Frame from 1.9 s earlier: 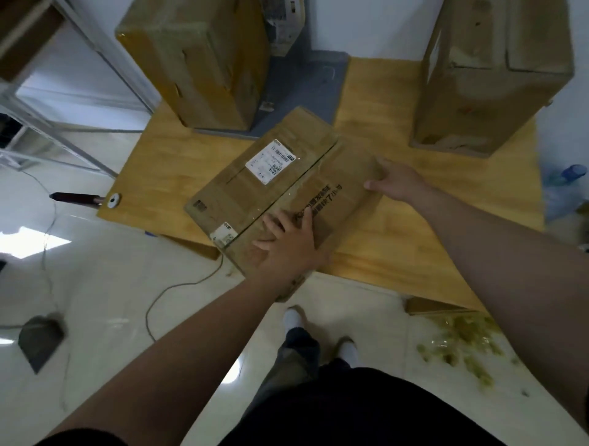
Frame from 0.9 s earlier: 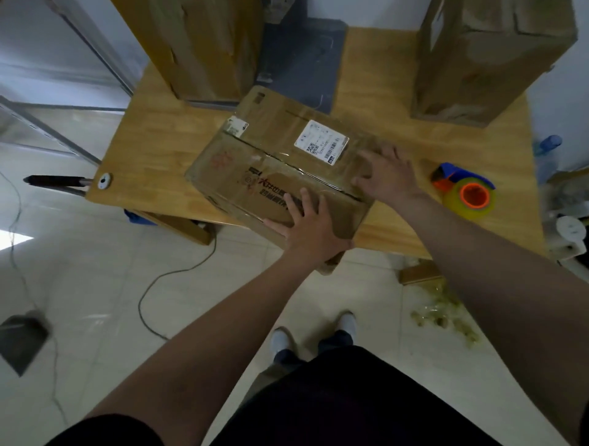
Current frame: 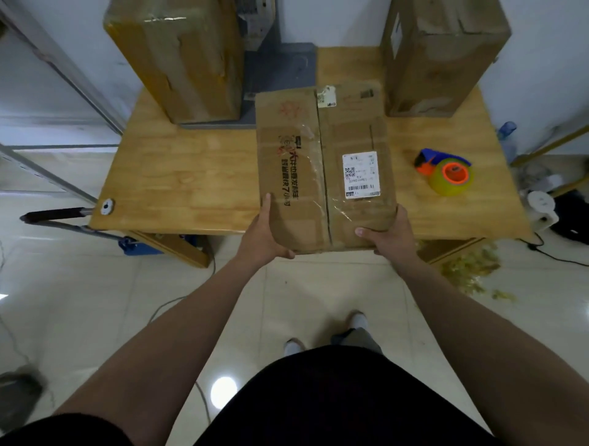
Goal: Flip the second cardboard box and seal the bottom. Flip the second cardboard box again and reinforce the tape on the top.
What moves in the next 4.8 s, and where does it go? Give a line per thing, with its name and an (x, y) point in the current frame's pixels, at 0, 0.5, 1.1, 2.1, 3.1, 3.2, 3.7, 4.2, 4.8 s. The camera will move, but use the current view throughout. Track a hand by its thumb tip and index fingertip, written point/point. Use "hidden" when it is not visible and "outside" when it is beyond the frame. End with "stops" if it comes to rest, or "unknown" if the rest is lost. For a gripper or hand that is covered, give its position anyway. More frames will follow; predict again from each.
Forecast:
cardboard box with black print and white shipping label: (324, 169) (334, 142) (345, 88) (343, 80) stops
blue and orange tape dispenser with tape roll: (445, 172) (445, 172) (445, 172) (437, 173) (401, 38) (390, 36) (367, 41) (379, 71) (370, 98)
left hand: (298, 258)/(263, 195) (304, 194)/(286, 156) (334, 121)/(313, 96) (396, 93)/(391, 86) outside/(371, 17) outside/(361, 16) (322, 44)/(324, 52) (283, 68)/(287, 83) (277, 93)/(280, 107)
right hand: (353, 233)/(387, 208) (367, 174)/(386, 157) (378, 119)/(396, 94) (452, 168)/(448, 160) (418, 51)/(423, 10) (409, 48)/(412, 7) (388, 46)/(386, 2) (402, 79)/(395, 42) (388, 111)/(381, 74)

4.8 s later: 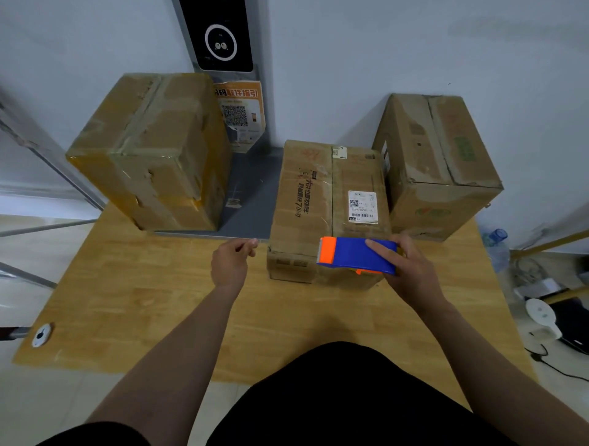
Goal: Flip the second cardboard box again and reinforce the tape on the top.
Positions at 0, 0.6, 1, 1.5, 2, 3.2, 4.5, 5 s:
blue and orange tape dispenser with tape roll: (357, 255) (345, 250) (339, 252) (339, 254) (335, 260) (352, 252) (405, 257) (404, 256)
left hand: (253, 236)/(256, 249) (259, 246)/(264, 254) (261, 247)/(246, 247) (304, 253)/(270, 228) (268, 252)/(253, 240) (304, 243)/(278, 224) (308, 242)/(312, 220) (348, 236)/(332, 224)
right hand: (377, 271)/(369, 239) (367, 264)/(354, 236) (365, 263)/(352, 238) (365, 266)/(352, 240) (358, 268)/(348, 241) (368, 265)/(354, 235) (423, 265)/(403, 245) (423, 264)/(404, 245)

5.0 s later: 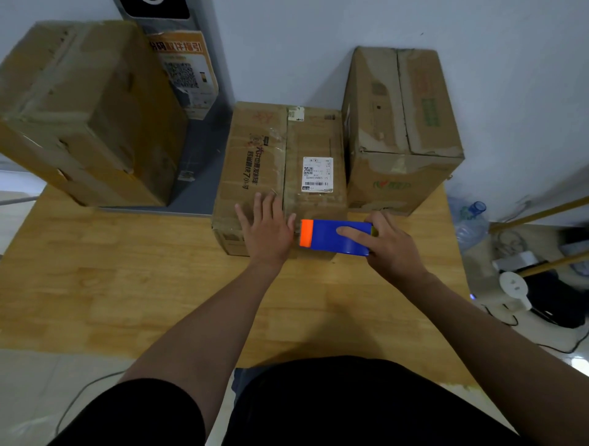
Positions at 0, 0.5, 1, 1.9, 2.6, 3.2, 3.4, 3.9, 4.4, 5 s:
blue and orange tape dispenser with tape roll: (336, 236) (338, 235) (381, 235) (384, 235) (414, 238) (416, 255) (421, 263) (398, 275) (393, 271) (393, 271)
left hand: (290, 213)/(275, 199) (289, 213)/(276, 195) (291, 212)/(277, 195) (337, 213)/(338, 197) (329, 216)/(335, 200) (331, 217)/(336, 202) (331, 216)/(337, 202) (330, 213)/(339, 199) (273, 226)/(286, 217) (263, 246)/(267, 222)
right hand: (367, 244)/(343, 223) (367, 249)/(348, 223) (405, 248)/(392, 221) (406, 247)/(395, 221) (436, 252)/(429, 225) (425, 264)/(420, 239) (447, 272)/(431, 243) (415, 277)/(412, 258) (375, 241)/(349, 218) (276, 247)/(272, 225)

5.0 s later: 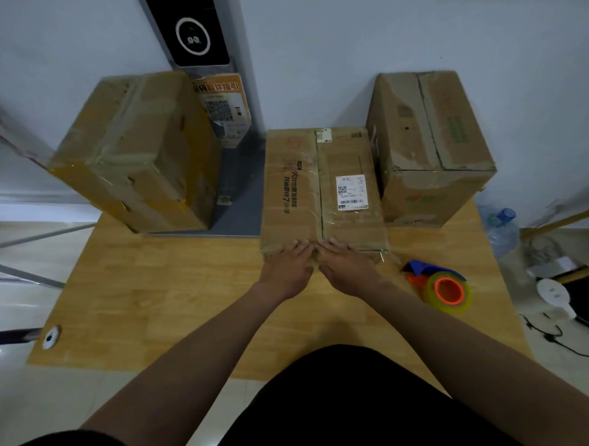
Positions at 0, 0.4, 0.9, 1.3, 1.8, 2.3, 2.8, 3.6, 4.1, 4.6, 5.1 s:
cardboard box with black print and white shipping label: (320, 195) (320, 195) (320, 195) (320, 195) (323, 187) (323, 188) (307, 202) (295, 244) (291, 247) stops
left hand: (309, 263)/(310, 241) (306, 276)/(301, 248) (307, 262)/(275, 237) (303, 238)/(269, 221) (286, 232)/(254, 222) (282, 225)/(254, 223) (250, 139)/(213, 127) (277, 176)/(267, 137) (272, 178)/(282, 157) (276, 192)/(259, 158) (267, 186)/(264, 157)
right hand: (322, 264)/(316, 243) (326, 277)/(323, 252) (346, 267)/(364, 245) (357, 242)/(383, 227) (365, 232)/(384, 221) (372, 230)/(383, 234) (371, 158)/(415, 132) (306, 181)/(310, 129) (301, 183)/(290, 163) (289, 187)/(291, 161) (304, 188)/(320, 159)

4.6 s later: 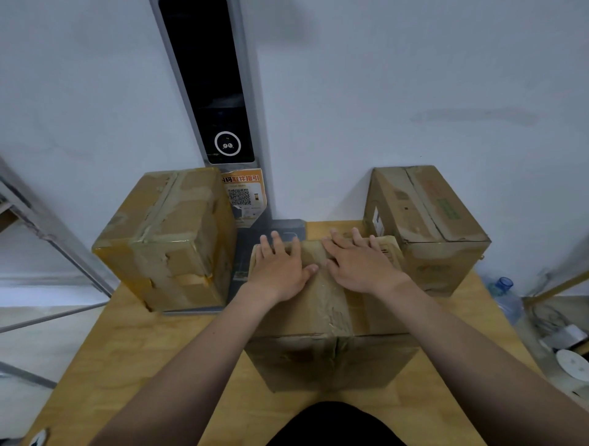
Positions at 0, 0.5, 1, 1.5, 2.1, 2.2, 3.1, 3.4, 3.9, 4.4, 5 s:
cardboard box with black print and white shipping label: (329, 313) (329, 313) (329, 313) (329, 313) (336, 313) (337, 313) (339, 323) (334, 302) (291, 266) (270, 252) (268, 244)
left hand: (314, 262)/(295, 234) (305, 258)/(300, 233) (312, 263)/(302, 237) (301, 248)/(303, 245) (314, 244)/(308, 251) (306, 245)/(300, 253) (271, 247)/(246, 270) (255, 229)/(240, 260) (239, 244)/(234, 262) (256, 289)/(249, 282) (263, 275)/(256, 266)
right hand: (326, 258)/(323, 236) (340, 258)/(348, 233) (360, 260)/(385, 260) (340, 255)/(334, 239) (330, 244)/(332, 246) (343, 243)/(345, 245) (390, 242)/(404, 266) (404, 230)/(404, 256) (349, 246)/(346, 240) (312, 291)/(310, 276) (317, 277)/(315, 261)

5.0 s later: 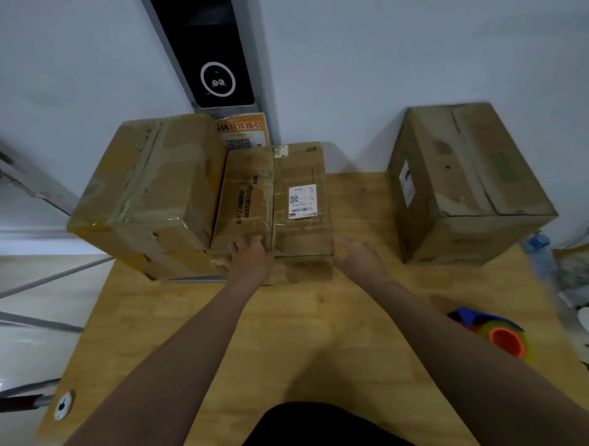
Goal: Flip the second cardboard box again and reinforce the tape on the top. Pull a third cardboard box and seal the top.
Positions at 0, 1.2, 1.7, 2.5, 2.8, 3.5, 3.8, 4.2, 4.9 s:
blue and orange tape dispenser with tape roll: (495, 335) (495, 335) (495, 335) (495, 335) (495, 335) (495, 335) (495, 335) (487, 336) (457, 335)
cardboard box with green and red print: (466, 186) (445, 196) (407, 284) (393, 441) outside (369, 390) (359, 346) (349, 321) (349, 321)
left hand: (269, 253)/(260, 241) (428, 223)/(411, 212) (375, 335)/(359, 314) outside outside outside (398, 436)/(396, 431) (492, 341)/(473, 312) (472, 272)/(466, 249)
right hand: (332, 259)/(330, 239) (489, 226)/(492, 205) (457, 350)/(460, 306) outside outside outside outside/(463, 402) (549, 356)/(530, 336) (509, 336)/(505, 327)

